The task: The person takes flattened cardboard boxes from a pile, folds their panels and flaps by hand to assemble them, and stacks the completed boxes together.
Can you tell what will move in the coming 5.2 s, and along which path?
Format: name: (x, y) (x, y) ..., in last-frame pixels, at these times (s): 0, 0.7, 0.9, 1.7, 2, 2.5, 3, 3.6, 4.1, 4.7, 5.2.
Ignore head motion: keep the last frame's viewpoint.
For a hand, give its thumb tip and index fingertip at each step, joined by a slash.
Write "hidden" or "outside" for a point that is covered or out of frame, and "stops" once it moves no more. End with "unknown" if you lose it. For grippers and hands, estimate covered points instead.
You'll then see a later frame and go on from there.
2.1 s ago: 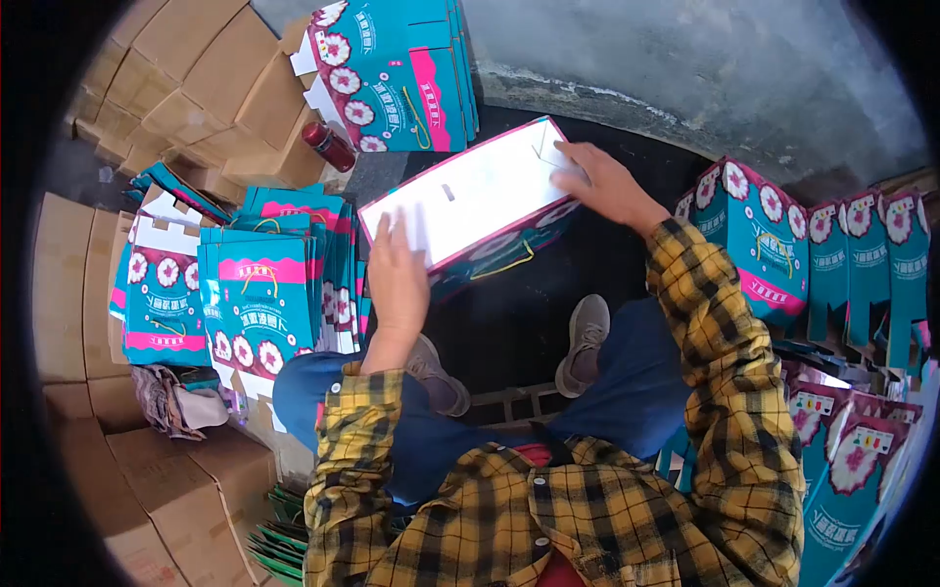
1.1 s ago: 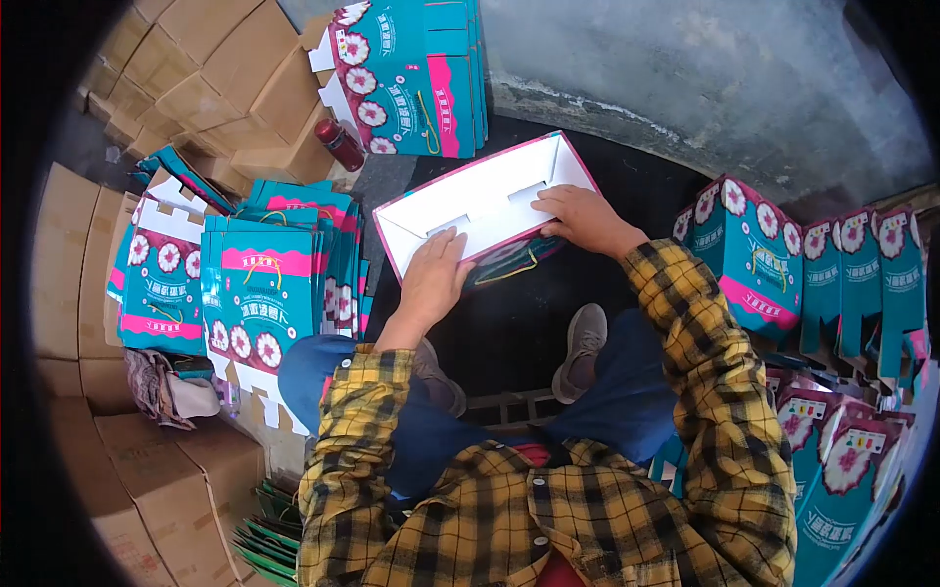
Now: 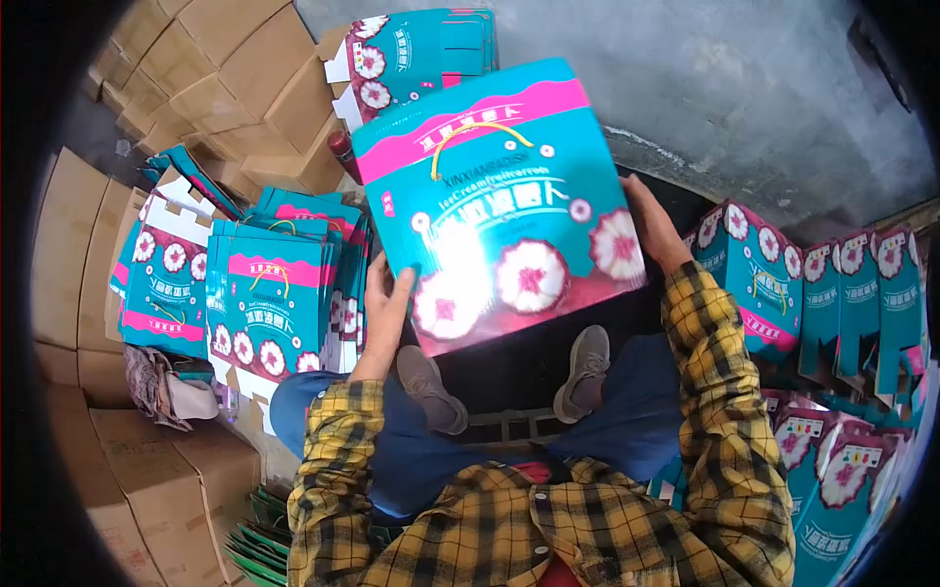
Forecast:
teal and pink cardboard gift box: (499, 205) (516, 291) (516, 290) (516, 271) (513, 280) (514, 282) (512, 279) (516, 277) (676, 173) (767, 267) (785, 283)
left hand: (411, 267)/(396, 247) (427, 287)/(416, 286) (436, 282)/(423, 285) (447, 299)/(435, 287) (429, 297)/(414, 276) (451, 308)/(431, 289) (445, 310)/(429, 294) (459, 294)/(447, 299) (562, 228)/(548, 202) (730, 291)/(725, 262) (724, 293)/(722, 270)
right hand: (631, 170)/(598, 178) (583, 234)/(586, 243) (587, 252)/(599, 243) (578, 183)/(580, 202) (571, 251)/(574, 215) (569, 257)/(573, 214) (581, 298)/(582, 275) (575, 258)/(582, 250) (800, 249)/(801, 237) (812, 338)/(818, 346) (769, 280)/(795, 269)

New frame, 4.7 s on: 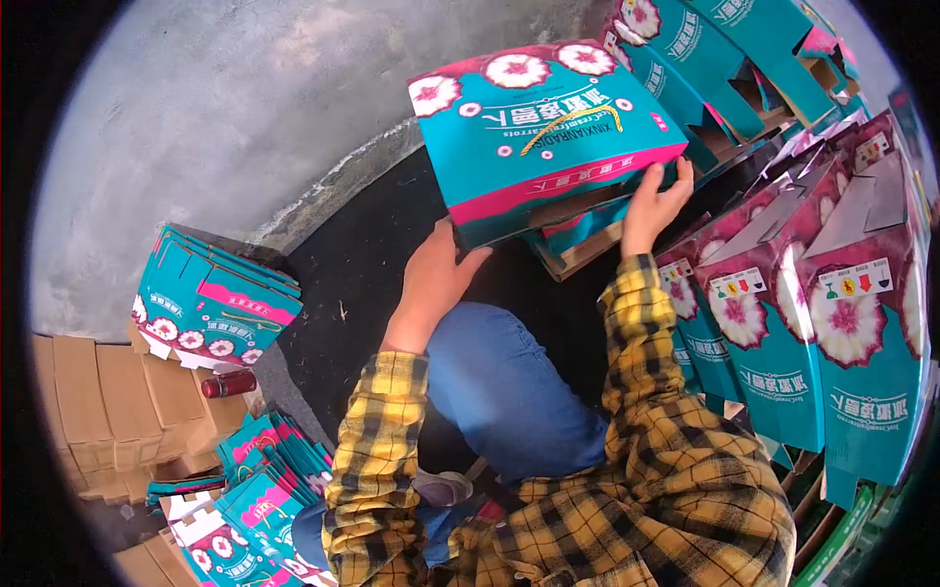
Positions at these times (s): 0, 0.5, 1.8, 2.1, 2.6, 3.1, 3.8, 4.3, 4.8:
teal and pink cardboard gift box: (543, 139) (579, 130) (587, 112) stops
teal and pink cardboard gift box: (276, 531) (276, 531) (276, 531) (276, 531) (276, 531) (298, 540) (287, 544) (205, 552) (237, 486)
left hand: (487, 248)/(459, 221) (464, 276)/(450, 246) (439, 565)/(375, 575) (468, 568)/(401, 575) (406, 572)/(363, 565) (340, 535)/(346, 527) (321, 562)/(321, 554) outside (214, 574)/(201, 558)
right hand: (659, 161)/(680, 156) (533, 171)/(551, 125) (337, 441)/(353, 418) (370, 421)/(366, 400) (359, 433)/(363, 418) (355, 445)/(353, 435) (357, 441)/(349, 430) (372, 424)/(367, 412) (244, 438)/(187, 398)

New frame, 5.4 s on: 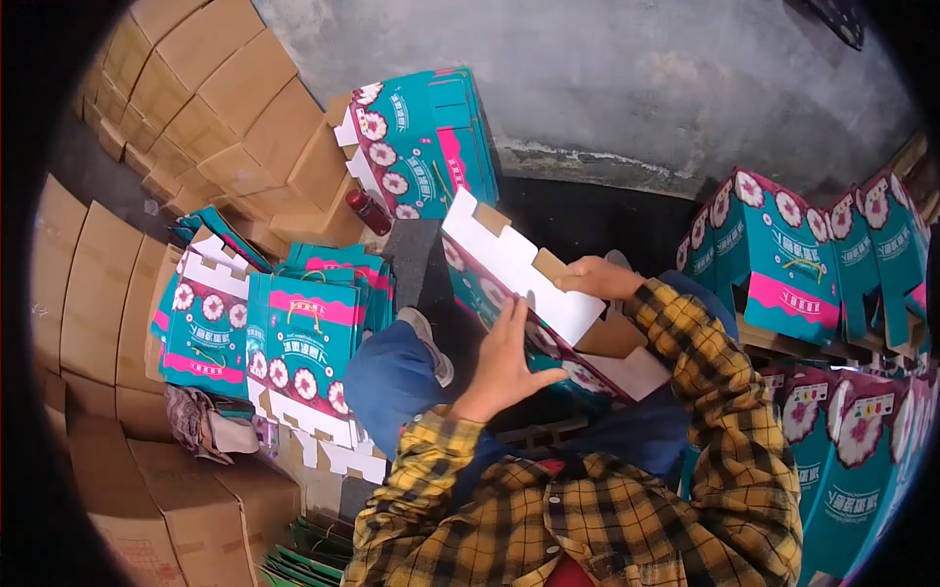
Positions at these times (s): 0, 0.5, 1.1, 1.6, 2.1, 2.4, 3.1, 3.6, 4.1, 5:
teal and pink cardboard gift box: (529, 301) (531, 292) (533, 253) (527, 237) (547, 252) (547, 250) (549, 261) (558, 267) (526, 261) (518, 268)
left hand: (561, 367)/(524, 294) (572, 337)/(525, 279) (488, 333)/(488, 284) (518, 340)/(512, 288) (525, 347)/(528, 296) (529, 354)/(534, 303) (534, 345)/(529, 311) (569, 359)/(567, 327) (500, 321)/(475, 299) (516, 330)/(497, 303)
right hand: (555, 280)/(565, 287) (541, 286)/(539, 296) (578, 205)/(574, 208) (575, 187)/(575, 160) (577, 188)/(583, 186) (568, 177)/(579, 181) (558, 211)/(566, 185) (567, 214)/(582, 198) (592, 217)/(604, 214) (565, 274)/(560, 245)

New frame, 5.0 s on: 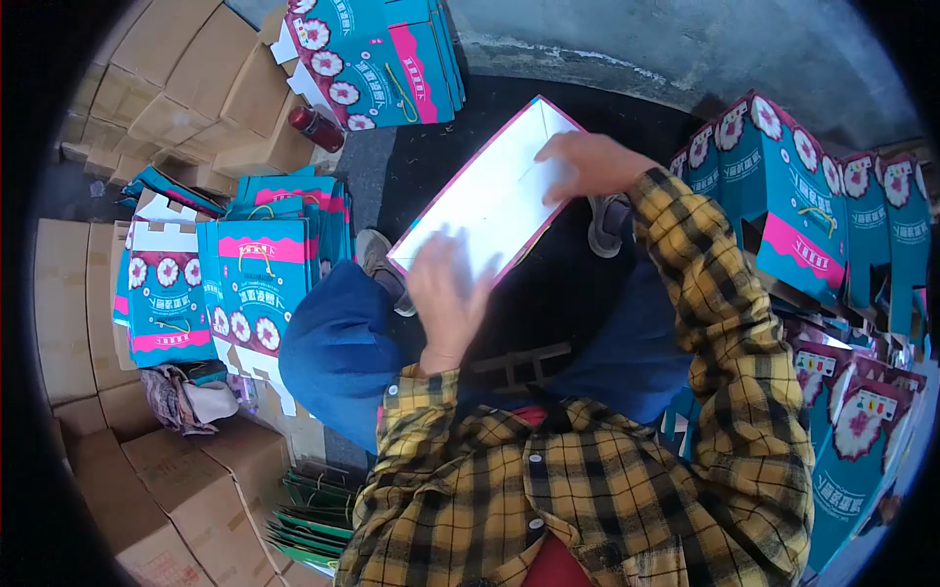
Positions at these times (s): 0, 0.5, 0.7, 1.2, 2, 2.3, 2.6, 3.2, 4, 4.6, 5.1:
teal and pink cardboard gift box: (492, 198) (518, 243) (530, 244) (497, 175) (502, 212) (508, 207) (512, 217) (513, 215) (497, 222) (638, 77) (789, 170)
left hand: (490, 267)/(464, 235) (400, 268)/(433, 265) (418, 266)/(443, 263) (371, 270)/(395, 252) (435, 247)/(420, 243) (429, 242)/(415, 239) (407, 257)/(392, 244) (446, 261)/(418, 248) (445, 251)/(449, 258) (568, 171)/(541, 134) (794, 234)/(795, 174)
right hand: (551, 193)/(544, 156) (571, 120)/(570, 150) (578, 130)/(568, 145) (603, 111)/(585, 114) (529, 172)/(552, 168) (536, 100)/(546, 124) (561, 169)/(552, 126) (560, 136)/(584, 120) (551, 178)/(563, 170) (870, 183)/(865, 173) (870, 292)/(867, 297)

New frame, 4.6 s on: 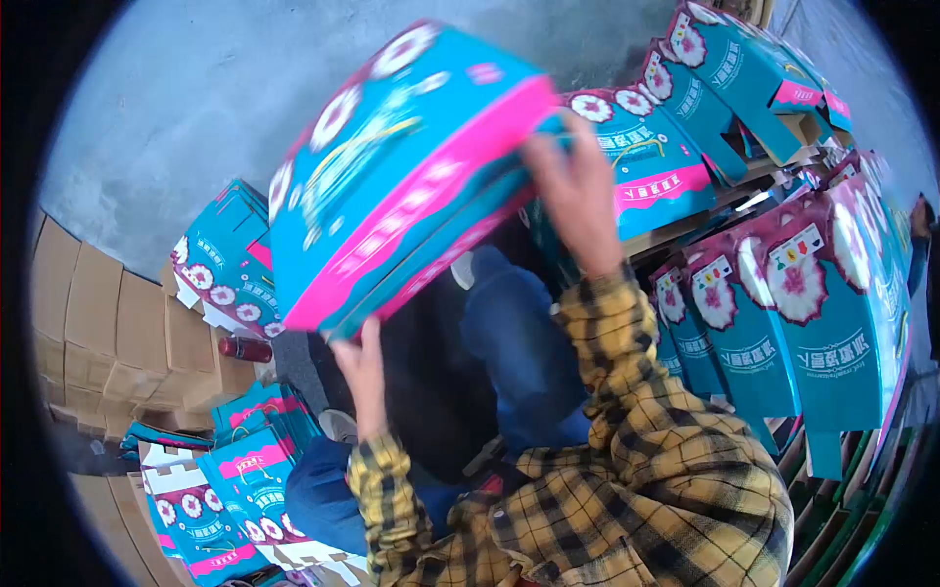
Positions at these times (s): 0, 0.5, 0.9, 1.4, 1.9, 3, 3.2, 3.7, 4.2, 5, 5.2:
teal and pink cardboard gift box: (411, 183) (612, 129) (615, 127) (626, 123) (607, 119) stops
left hand: (370, 314)/(343, 300) (581, 206)/(538, 164) (588, 218)/(568, 168) (585, 216)/(559, 183) (519, 349)/(510, 312) (477, 450)/(471, 433) (477, 448)/(470, 436) (459, 449)/(452, 439) (438, 452)/(431, 435) (349, 466)/(302, 463) (331, 475)/(305, 466)
right hand: (522, 136)/(543, 118) (719, 164)/(726, 168) (687, 185)/(690, 175) (692, 195)/(692, 187) (530, 327)/(526, 307) (636, 369)/(641, 370) (642, 359)/(641, 363) (651, 359)/(655, 369) (655, 348)/(657, 359) (459, 348)/(459, 304) (415, 346)/(400, 317)

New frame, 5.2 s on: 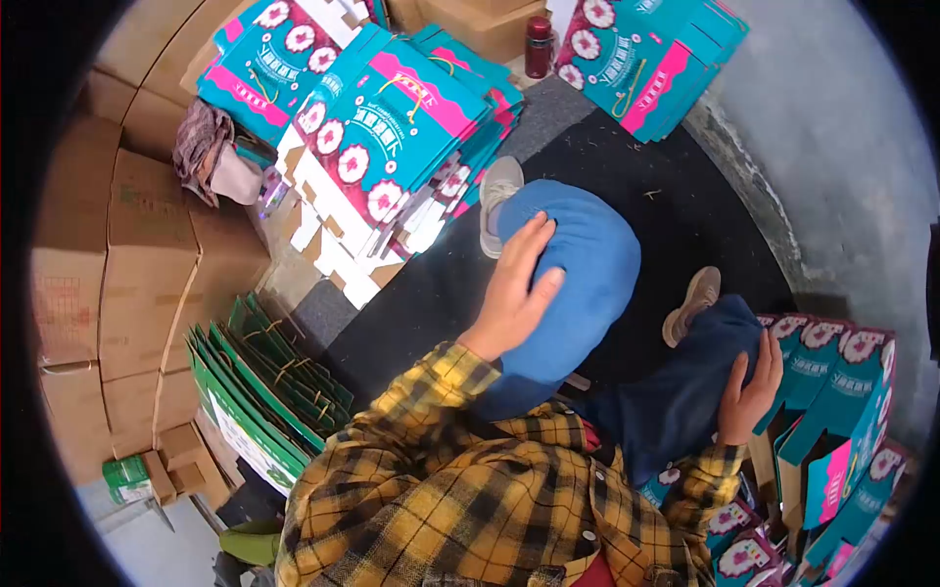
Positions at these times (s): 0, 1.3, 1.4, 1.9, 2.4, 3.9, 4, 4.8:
teal and pink cardboard gift box: (374, 135) (313, 83) (339, 40) (796, 231) (719, 279) (740, 289) stops
left hand: (554, 266)/(545, 218) (351, 135)/(350, 129) (371, 119)/(364, 103) (688, 155)/(693, 117) (680, 355)/(703, 263) (657, 336)/(708, 300) (659, 339)/(710, 303) (679, 347)/(698, 320)
right hand: (748, 352)/(770, 330) (731, 330)/(736, 312) (736, 333)/(742, 316) (823, 343)/(840, 313) (742, 266)/(725, 275) (800, 234)/(809, 216) (803, 231)/(808, 219) (775, 255)/(777, 253)

